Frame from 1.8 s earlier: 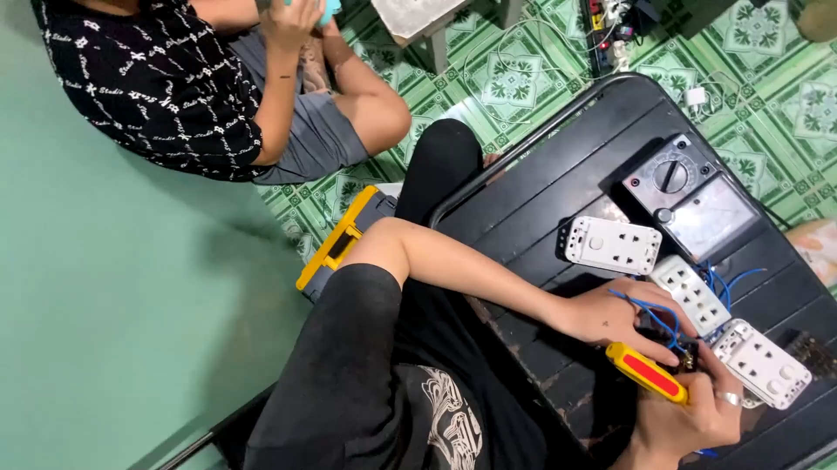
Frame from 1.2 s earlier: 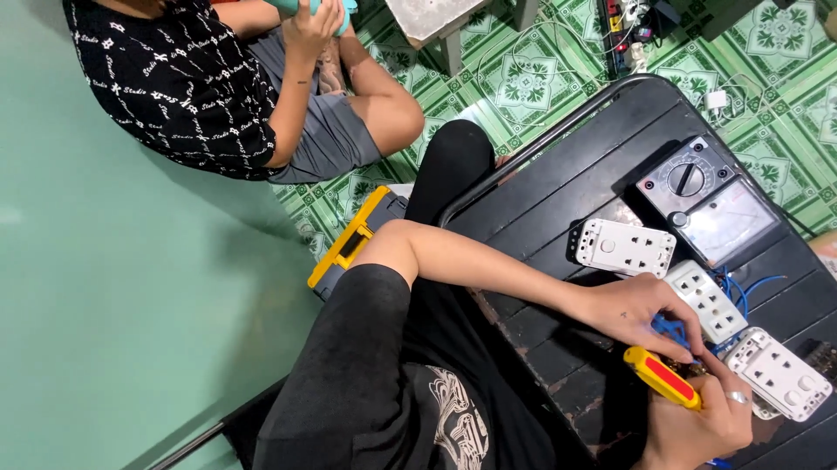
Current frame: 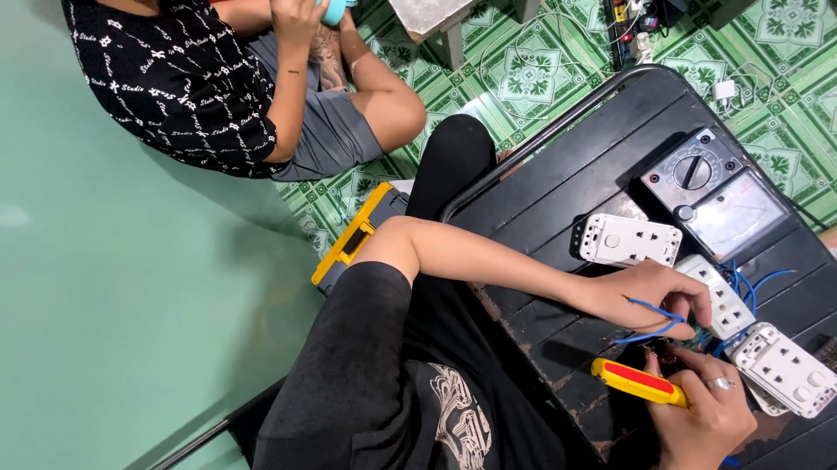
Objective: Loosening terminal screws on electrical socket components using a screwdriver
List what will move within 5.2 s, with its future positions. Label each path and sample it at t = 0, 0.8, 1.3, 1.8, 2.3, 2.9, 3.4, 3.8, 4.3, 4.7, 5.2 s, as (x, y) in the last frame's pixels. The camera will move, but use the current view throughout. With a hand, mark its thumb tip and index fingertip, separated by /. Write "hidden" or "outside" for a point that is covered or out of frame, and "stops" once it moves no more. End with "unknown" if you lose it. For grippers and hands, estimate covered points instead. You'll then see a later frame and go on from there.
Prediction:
yellow and red screwdriver: (641, 384) (645, 387) (652, 373) (660, 355) (676, 363) (724, 398) (730, 392) (688, 373) (688, 373) (673, 366) (688, 397)
blue wire piece: (660, 313) (650, 345) (706, 293) (709, 234) hidden hidden hidden hidden hidden hidden hidden
brass contact strip: hidden hidden hidden hidden hidden hidden hidden (688, 338) (703, 349) (691, 345) (731, 374)
left hand: (680, 337)/(696, 327) (672, 335)/(705, 325) (721, 313)/(748, 302) (706, 275)/(748, 271) (743, 283)/(812, 251) (684, 350)/(733, 366) (671, 325)/(716, 339) (650, 304)/(673, 311) (667, 320)/(694, 325) (662, 323)/(685, 325) (738, 367)/(743, 365)
right hand: (654, 363)/(667, 377) (672, 369)/(683, 383) (682, 380)/(699, 379) (684, 371)/(700, 371) (702, 381)/(712, 385) (729, 407)/(746, 410) (721, 397)/(755, 416) (701, 382)/(720, 396) (707, 383)/(720, 399) (693, 374)/(707, 390) (718, 379)/(716, 398)

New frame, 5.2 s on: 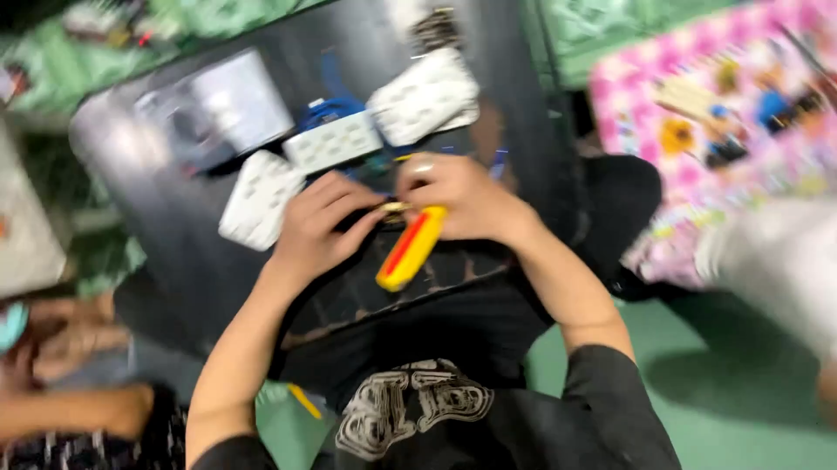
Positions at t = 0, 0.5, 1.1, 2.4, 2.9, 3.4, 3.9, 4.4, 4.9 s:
yellow and red screwdriver: (412, 247) (457, 229) (459, 232) (453, 236) (452, 228) (571, 170) (472, 118) (431, 116) (396, 171)
black socket base with brass terminals: (395, 219) (395, 219) (399, 213) (400, 215) (403, 211) (408, 202) (401, 196) (382, 194) (393, 189)
brass contact strip: (394, 206) (390, 201) (401, 202) (400, 205) (402, 200) (404, 194) (401, 188) hidden hidden
left hand: (381, 206)/(380, 200) (361, 202)/(363, 197) (372, 203)/(378, 198) (366, 201)/(375, 203) (381, 228)/(382, 206) (389, 215)/(387, 184) (379, 225)/(371, 183) (357, 189)/(358, 178) (350, 194)/(350, 178)
right hand: (401, 213)/(422, 217) (419, 202)/(460, 208) (434, 201)/(468, 211) (437, 213)/(463, 217) (434, 203)/(465, 210) (536, 221)/(507, 183) (437, 158)/(421, 144) (406, 163)/(395, 145) (377, 211)/(379, 178)

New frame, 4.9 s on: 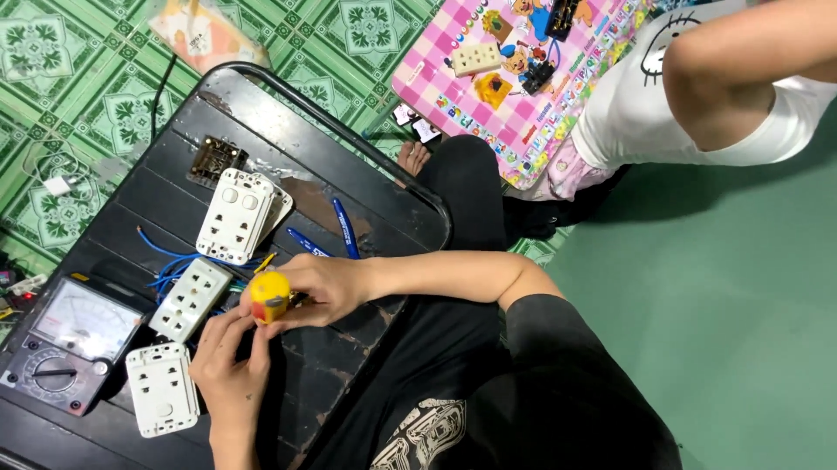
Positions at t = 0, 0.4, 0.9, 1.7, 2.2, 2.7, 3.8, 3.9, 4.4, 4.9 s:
yellow and red screwdriver: (268, 296) (270, 316) (258, 346) (284, 333) (353, 285) (345, 263) (309, 196) (314, 209) (323, 196) (312, 216)
brass contact strip: hidden hidden hidden hidden (315, 297) (326, 286) stops
short yellow wire: (265, 261) (265, 261) (265, 261) (265, 261) (265, 261) (265, 261) (265, 261) (265, 261) (265, 261) (279, 278)
left hand: (263, 330)/(254, 318) (264, 331)/(247, 312) (272, 339)/(255, 306) (291, 324)/(271, 306) (277, 314)/(275, 311) (268, 318)/(268, 317) (249, 326)/(250, 315) (251, 323)/(254, 315) (257, 299)/(249, 302) (266, 284)/(265, 281)
right hand: (275, 335)/(255, 312) (273, 342)/(245, 317) (275, 347)/(239, 327) (291, 342)/(261, 318) (307, 337)/(291, 305) (300, 318)/(290, 284) (287, 250)/(302, 230) (287, 254)/(299, 235) (308, 239)/(321, 217) (311, 234)/(288, 223)

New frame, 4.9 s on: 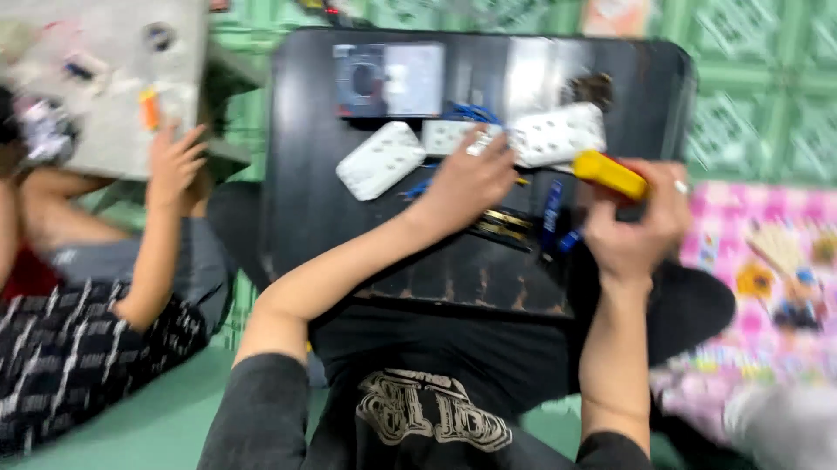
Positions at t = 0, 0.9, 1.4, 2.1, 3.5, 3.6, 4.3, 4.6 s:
yellow and red screwdriver: (611, 176) (528, 186) (538, 173) stops
short yellow wire: (521, 180) (516, 193) (514, 201) (548, 183) (579, 176) (577, 174) (545, 172) (540, 173)
left hand: (503, 172)/(505, 169) (507, 182)/(503, 181) (500, 193)/(499, 191) (505, 253)/(505, 210) (511, 223)/(513, 192) (513, 204)/(517, 171) (510, 187)/(525, 154) (509, 188)/(526, 158)
right hand: (606, 187)/(619, 164) (543, 198)/(531, 176) (522, 200)/(525, 198) (556, 176)/(564, 175) (590, 175)/(603, 173) (587, 171)/(599, 172) (557, 173)/(563, 171) (556, 172)/(562, 167)

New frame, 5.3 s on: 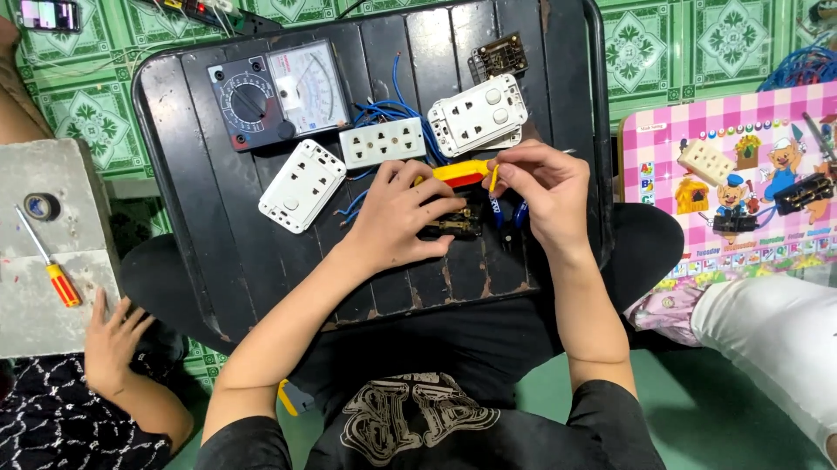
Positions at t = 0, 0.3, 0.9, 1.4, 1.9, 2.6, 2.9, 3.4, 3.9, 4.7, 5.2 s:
short yellow wire: (493, 178) (473, 199) (465, 199) (462, 194) (462, 193) (466, 195) (463, 197) (457, 197) (456, 199) (456, 210) hidden
left hand: (454, 232)/(459, 204) (462, 221)/(460, 178) (456, 212)/(458, 210) (446, 198)/(453, 192) (448, 200)/(456, 200) (450, 203)/(458, 202) (445, 201)/(455, 206) (441, 198)/(442, 174) (446, 204)/(438, 186) (444, 214)/(446, 196) (435, 192)/(437, 194)
right hand: (501, 165)/(501, 156) (479, 187)/(480, 178) (473, 186)/(474, 181) (474, 180)/(477, 179) (475, 182)/(474, 176) (473, 187)/(477, 179) (470, 189)/(470, 181) (469, 190)/(471, 186) (467, 191)/(469, 189) (467, 203)/(470, 197) (462, 198)/(464, 200)

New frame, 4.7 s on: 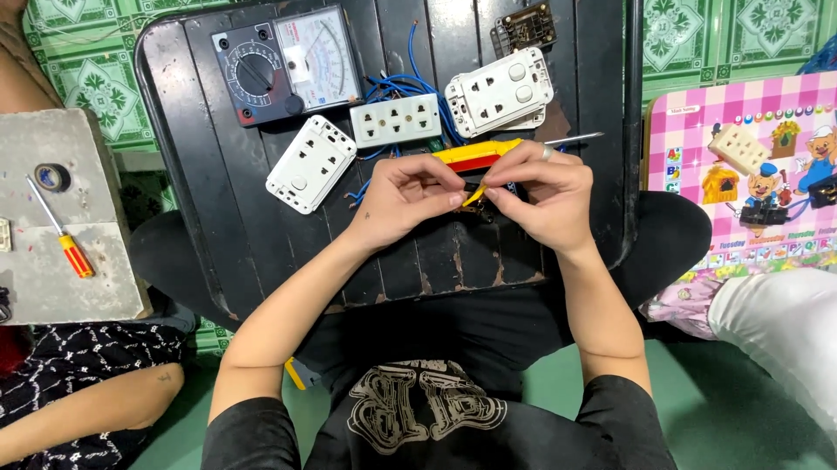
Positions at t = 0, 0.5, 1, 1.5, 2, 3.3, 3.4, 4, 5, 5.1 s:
black socket base with brass terminals: (473, 209) (473, 209) (473, 209) (473, 209) (473, 209) (473, 209) (473, 209) (473, 209) (474, 193) (478, 186)
left hand: (460, 200)/(463, 181) (452, 176)/(454, 179) (430, 173)/(424, 158) (463, 179)/(462, 165) (456, 177)/(449, 154) (421, 396)/(449, 370) (398, 361)/(414, 341) (435, 280)/(431, 273) (481, 204)/(474, 180) (479, 202)/(474, 186)
right hand: (485, 188)/(489, 182) (480, 184)/(482, 185) (496, 182)/(488, 181) (485, 182)/(484, 178) (472, 179)/(467, 178) (487, 174)/(490, 172) (483, 175)/(484, 175) (493, 165)/(495, 160) (504, 201)/(498, 201) (502, 203)/(498, 204)

